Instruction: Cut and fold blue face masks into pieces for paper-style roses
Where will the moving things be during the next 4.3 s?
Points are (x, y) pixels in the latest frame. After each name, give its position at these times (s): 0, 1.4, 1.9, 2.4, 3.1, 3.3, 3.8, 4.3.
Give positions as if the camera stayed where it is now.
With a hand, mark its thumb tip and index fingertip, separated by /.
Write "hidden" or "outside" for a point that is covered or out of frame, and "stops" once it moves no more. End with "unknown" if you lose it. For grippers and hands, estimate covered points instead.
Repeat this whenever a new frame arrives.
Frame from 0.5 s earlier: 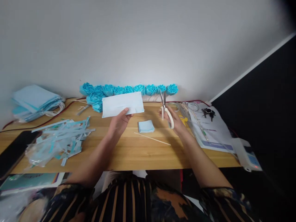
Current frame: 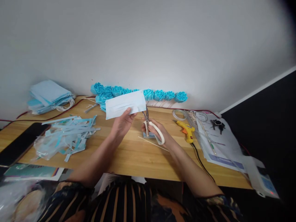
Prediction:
light blue face mask: (126, 104) hidden hidden hidden (127, 107) (128, 108) (128, 108) (130, 109)
right hand: (147, 126)/(142, 119) (153, 126)/(146, 120) (152, 126)/(146, 120) (151, 126)/(146, 120) (149, 126)/(145, 119) (149, 126)/(145, 119) (154, 126)/(147, 120) (155, 125)/(149, 123)

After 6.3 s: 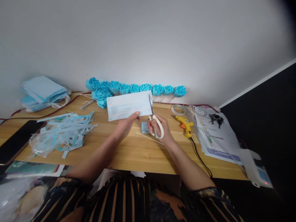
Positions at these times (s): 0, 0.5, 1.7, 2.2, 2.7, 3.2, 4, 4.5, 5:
light blue face mask: (129, 105) hidden (134, 109) (133, 109) (133, 108) (134, 108) (123, 105) (120, 96) (104, 92)
white-handled scissors: (153, 117) (153, 117) (156, 116) (156, 116) (156, 116) (156, 116) (149, 118) (147, 120) (143, 116)
right hand: (150, 118)/(150, 123) (152, 119)/(149, 121) (154, 118)/(152, 121) (153, 117)/(152, 122) (153, 116)/(152, 122) (153, 116)/(152, 122) (143, 121)/(142, 116) (143, 124)/(141, 118) (147, 114)/(137, 117)

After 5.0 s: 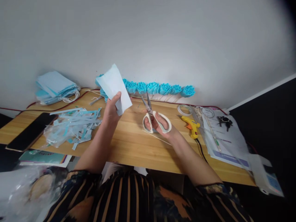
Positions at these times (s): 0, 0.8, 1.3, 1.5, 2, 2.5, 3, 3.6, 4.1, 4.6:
light blue face mask: (114, 89) (98, 85) (93, 85) (113, 93) (135, 89) (150, 102) (156, 112) (150, 113) (153, 106) (149, 108)
white-handled scissors: (151, 114) (163, 118) (158, 122) (147, 126) (155, 120) (167, 110) (171, 110) stops
left hand: (122, 92)/(122, 91) (101, 94)/(98, 92) (98, 93)/(96, 91) (120, 99)/(119, 95) (141, 93)/(135, 87) (152, 105)/(149, 101) (153, 110)/(152, 106) (143, 102)/(142, 108) (147, 104)/(149, 106) (143, 102)/(139, 109)
right hand: (156, 112)/(145, 115) (170, 115)/(157, 117) (161, 122)/(151, 120) (146, 129)/(141, 122) (155, 122)/(149, 116) (158, 113)/(160, 106) (163, 110)/(164, 109) (160, 113)/(160, 107) (162, 112)/(165, 106) (160, 113)/(163, 106)

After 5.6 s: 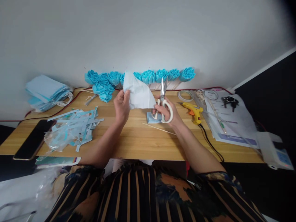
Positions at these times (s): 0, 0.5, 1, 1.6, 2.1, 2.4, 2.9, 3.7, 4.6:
light blue face mask: (138, 93) (140, 93) (144, 95) (144, 95) (150, 104) (157, 110) (153, 111) (149, 112) (146, 123)
white-handled scissors: (163, 102) (168, 99) (171, 97) (176, 95) (167, 101) (173, 98) (176, 95) (170, 98) (166, 101)
left hand: (130, 89)/(127, 99) (129, 88)/(127, 96) (137, 94)/(139, 91) (141, 107)/(139, 96) (147, 120)/(149, 114) (151, 127)/(154, 119) (149, 104)/(151, 109) (148, 102)/(147, 107) (154, 115)/(151, 119)
right hand: (155, 105)/(155, 98) (159, 103)/(161, 96) (161, 101)/(163, 94) (165, 99)/(168, 91) (164, 98)/(157, 99) (167, 97)/(161, 99) (166, 98)/(167, 90) (161, 101)/(162, 93) (156, 110)/(159, 99)

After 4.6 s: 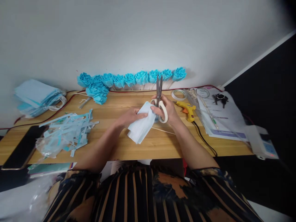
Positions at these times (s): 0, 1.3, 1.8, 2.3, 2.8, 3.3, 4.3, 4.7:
light blue face mask: (142, 123) (145, 109) (143, 112) (145, 113) (144, 109) (144, 111) (140, 104) (139, 103)
white-handled scissors: (159, 101) (162, 98) (161, 99) (165, 97) (161, 99) (165, 97) (162, 98) (162, 98)
left hand: (149, 115)/(146, 119) (147, 108)/(144, 109) (145, 106)/(143, 106) (142, 102)/(141, 107) (139, 100)/(140, 105) (134, 97)/(137, 98) (127, 95)/(129, 97) (125, 93)/(127, 94)
right hand: (150, 110)/(152, 99) (153, 104)/(154, 99) (153, 104)/(152, 102) (157, 101)/(154, 99) (153, 103)/(153, 100) (158, 99)/(156, 93) (153, 102)/(155, 94) (153, 103)/(154, 95)

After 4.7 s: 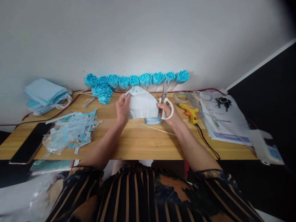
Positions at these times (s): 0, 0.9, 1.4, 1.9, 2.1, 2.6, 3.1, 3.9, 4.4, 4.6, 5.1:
light blue face mask: (142, 104) (140, 97) (139, 97) (139, 97) (138, 97) (143, 99) (141, 98) (152, 116) (152, 117) (156, 116) (149, 122)
white-handled scissors: (165, 99) (164, 100) (164, 100) (164, 100) (163, 101) (160, 103) (164, 101) (174, 94) (174, 96) (178, 95) (164, 102)
left hand: (130, 94)/(132, 95) (132, 95)/(131, 98) (128, 94)/(129, 100) (127, 93)/(128, 99) (127, 94)/(128, 99) (135, 97)/(135, 103) (131, 95)/(129, 102) (148, 106)/(146, 110) (150, 116)/(147, 116) (147, 118)/(145, 119) (154, 119)/(149, 118)
right hand: (157, 104)/(157, 97) (155, 104)/(158, 97) (155, 104)/(158, 97) (156, 104)/(156, 97) (156, 104)/(155, 98) (152, 109)/(153, 102) (154, 106)/(156, 100) (164, 99)/(167, 92) (163, 102)/(167, 93) (165, 100)/(170, 92) (155, 107)/(157, 98)

